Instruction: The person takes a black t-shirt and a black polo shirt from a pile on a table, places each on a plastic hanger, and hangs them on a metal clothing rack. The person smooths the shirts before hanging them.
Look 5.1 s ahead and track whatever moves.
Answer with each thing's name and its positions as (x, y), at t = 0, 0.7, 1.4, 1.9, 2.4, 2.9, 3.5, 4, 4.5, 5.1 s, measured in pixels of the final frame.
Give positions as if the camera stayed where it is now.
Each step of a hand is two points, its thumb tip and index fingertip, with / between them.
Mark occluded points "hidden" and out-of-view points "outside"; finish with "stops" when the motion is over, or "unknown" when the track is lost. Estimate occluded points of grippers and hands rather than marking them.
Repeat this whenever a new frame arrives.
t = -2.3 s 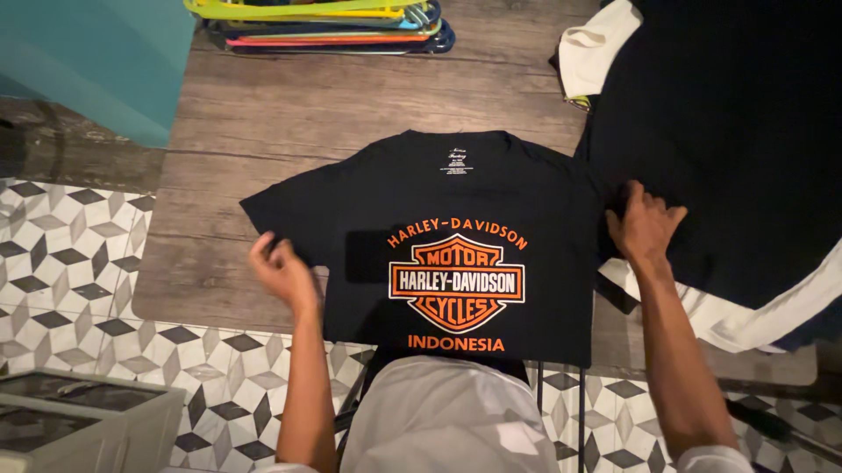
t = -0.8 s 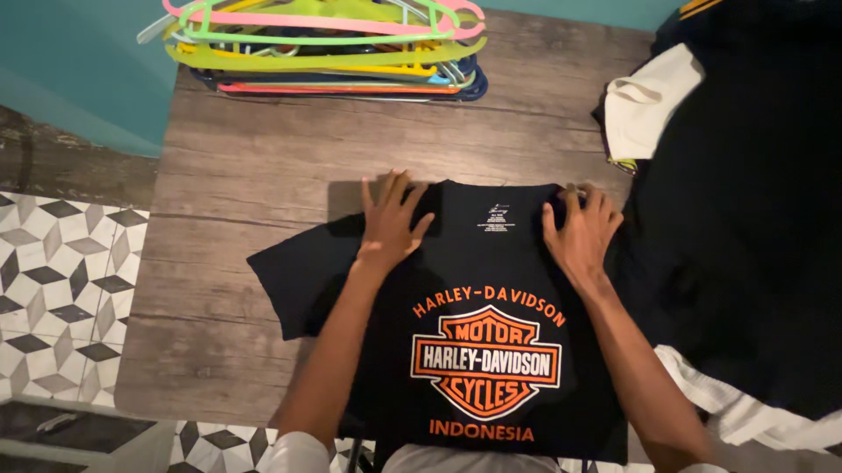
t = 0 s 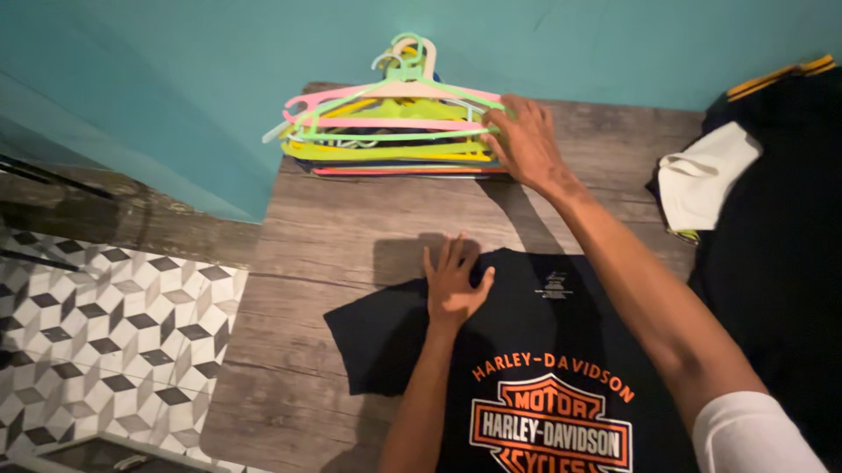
black Harley-Davidson t-shirt: (546, 381) (546, 381) (546, 381) (546, 381) (546, 381) (546, 381) (526, 400) (533, 413) (539, 424) (543, 431)
mint green plastic hanger: (401, 108) (420, 135) (579, 296) (616, 353) (605, 399) (653, 354) (659, 303) (568, 281) (534, 278) (555, 279)
left hand: (490, 270)/(477, 246) (488, 270)/(477, 246) (545, 369)/(526, 299) (588, 412)/(579, 367) (567, 406)/(561, 416) (518, 285)/(502, 275) (491, 261)/(479, 256) (504, 263)/(494, 263) (522, 268)/(507, 257) (531, 280)/(532, 270)
right hand: (486, 140)/(487, 122) (517, 171)/(523, 164) (699, 379)/(705, 384) (572, 464)/(572, 470) (633, 448)/(704, 401) (670, 411)/(732, 363) (679, 365)/(728, 301) (611, 339)/(632, 272) (569, 340)/(591, 277) (560, 365)/(562, 336)

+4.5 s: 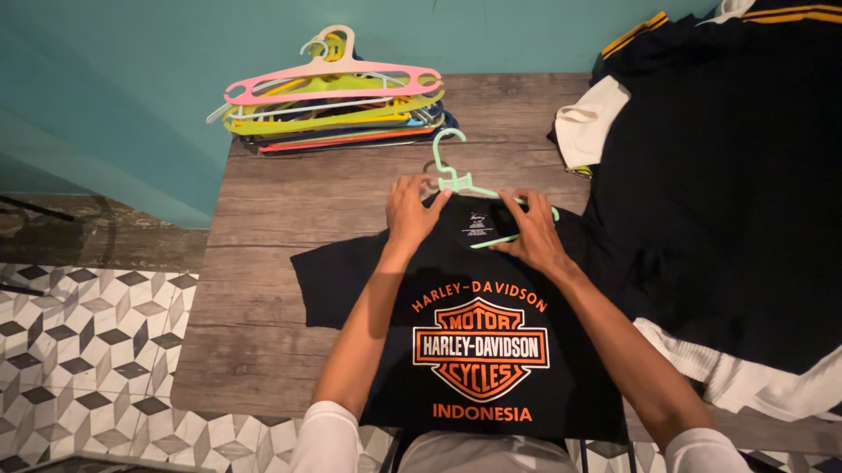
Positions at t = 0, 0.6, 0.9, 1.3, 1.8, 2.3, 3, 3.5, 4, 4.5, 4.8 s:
black Harley-Davidson t-shirt: (480, 322) (479, 320) (481, 321) (483, 321) (483, 327) (494, 319) (503, 328) (496, 328) (498, 334) (497, 339) (511, 345)
mint green plastic hanger: (460, 204) (472, 197) (471, 205) (468, 207) (503, 227) (542, 233) (577, 259) (586, 282) (537, 258) (530, 241) (554, 250)
left hand: (445, 192)/(433, 186) (448, 194)/(449, 187) (445, 200)/(448, 187) (441, 206)/(444, 195) (480, 223)/(480, 213) (518, 230)/(518, 220) (569, 269)/(583, 257) (546, 280)/(546, 265) (500, 249)/(496, 241) (506, 249)/(505, 243) (527, 255)/(522, 244)
right hand: (496, 249)/(500, 190) (490, 270)/(486, 245) (507, 261)/(513, 242) (545, 243)/(549, 229) (513, 241)/(514, 202) (594, 275)/(591, 242) (592, 286)/(588, 258) (557, 282)/(556, 268) (640, 291)/(637, 277) (628, 268)/(627, 260) (623, 264)/(634, 262)

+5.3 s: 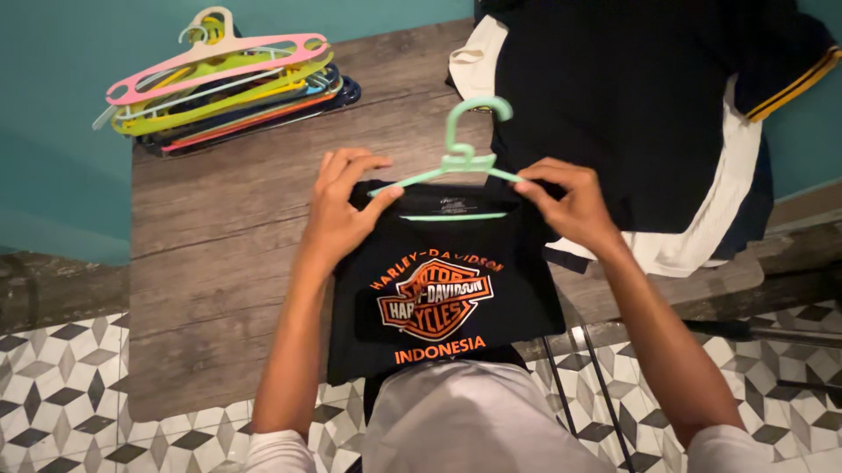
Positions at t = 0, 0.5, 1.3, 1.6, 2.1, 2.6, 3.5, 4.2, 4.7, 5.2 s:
black Harley-Davidson t-shirt: (438, 282) (433, 281) (440, 273) (445, 276) (440, 269) (424, 278) (500, 314) (676, 382) outside outside
mint green plastic hanger: (463, 176) (475, 150) (481, 123) (486, 122) (472, 101) (432, 132) (565, 221) (812, 355) outside outside
left hand: (399, 191)/(388, 166) (380, 166)/(380, 154) (392, 181)/(375, 143) (348, 194)/(347, 190) (326, 163)/(311, 139) (333, 164)/(331, 152) (470, 208)/(480, 194) (698, 301)/(719, 288) outside outside
right hand: (517, 184)/(516, 178) (525, 171)/(519, 153) (496, 117)/(495, 117) (511, 113)/(502, 105) (497, 91)/(490, 80) (507, 169)/(500, 102) (705, 325)/(716, 319) (761, 383)/outside outside outside

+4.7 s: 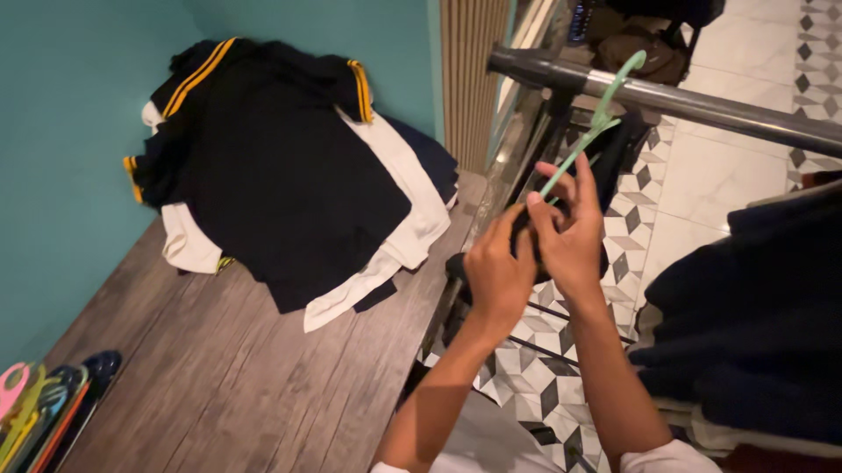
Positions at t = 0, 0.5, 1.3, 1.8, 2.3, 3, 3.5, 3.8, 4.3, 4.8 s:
black Harley-Davidson t-shirt: (599, 197) (558, 284) (614, 219) (718, 223) (705, 252) (682, 242) (672, 245) (671, 254) (674, 272) (685, 271)
mint green plastic hanger: (595, 134) (602, 134) (686, 147) (830, 164) (815, 179) (784, 187) (779, 204) (781, 208) (783, 212) (802, 203)
left hand: (527, 226)/(519, 204) (590, 154)/(591, 127) (583, 87)/(686, 48) (606, 90)/(679, 40) (643, 150)/(660, 135) (599, 119)/(604, 110) (611, 129)/(611, 123) (634, 140)/(626, 132) (621, 131)/(617, 132) (661, 174)/(671, 146)
right hand: (533, 197)/(576, 150) (583, 189)/(602, 158) (739, 128)/(762, 96) outside (818, 220)/(810, 212) (817, 222)/(814, 214) (798, 233)/(795, 223) (817, 260)/outside (806, 354)/outside (812, 285)/(840, 279)

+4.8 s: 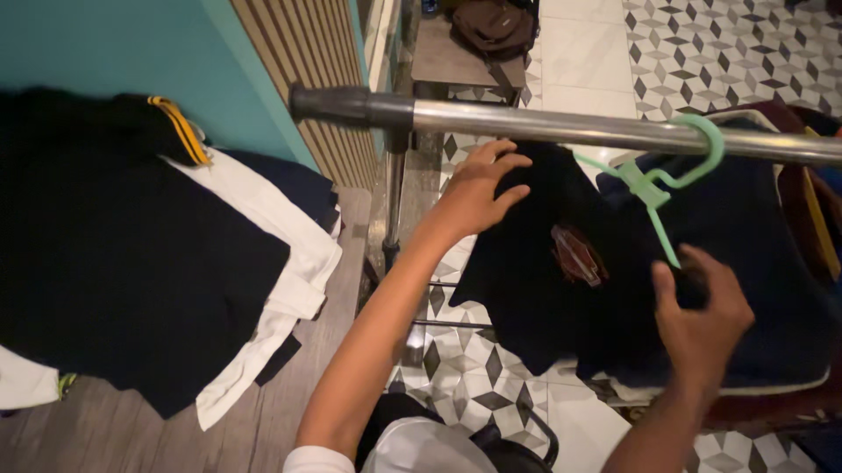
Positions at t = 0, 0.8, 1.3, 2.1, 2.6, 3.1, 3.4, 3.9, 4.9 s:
black Harley-Davidson t-shirt: (566, 263) (600, 296) (600, 296) hidden hidden hidden hidden hidden hidden
left hand: (522, 191)/(525, 161) (401, 300)/(399, 278) (243, 432)/(236, 415) outside outside outside outside outside outside

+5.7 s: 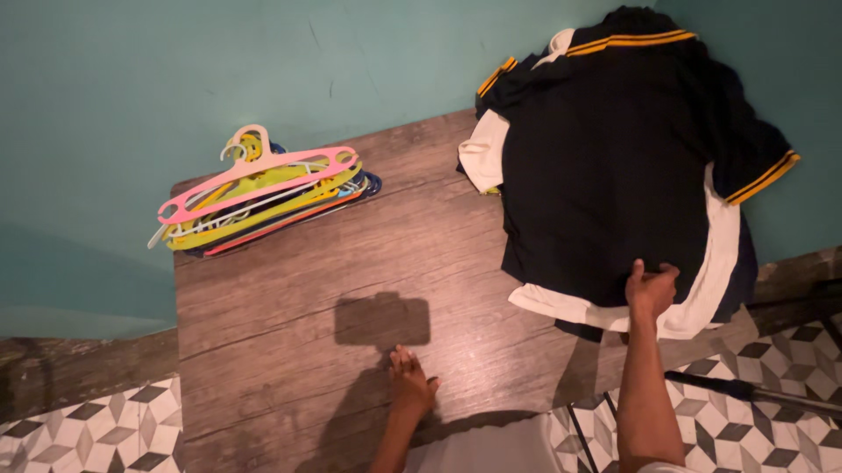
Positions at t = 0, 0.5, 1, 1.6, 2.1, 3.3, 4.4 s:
black polo shirt with yellow trim: (609, 164) (607, 163) (600, 167) (558, 232) (485, 283) (454, 352) (429, 347)
left hand: (441, 380)/(408, 348) (439, 378)/(407, 346) (433, 380)/(405, 354) (475, 387)/(452, 338) (425, 395)/(435, 374) (455, 393)/(467, 348) (387, 411)/(367, 384)
right hand: (637, 259)/(663, 264) (665, 268)/(709, 281) (651, 276)/(668, 277) (485, 380)/(498, 370) (499, 379)/(497, 371) (452, 460)/(460, 415) (524, 371)/(531, 381)

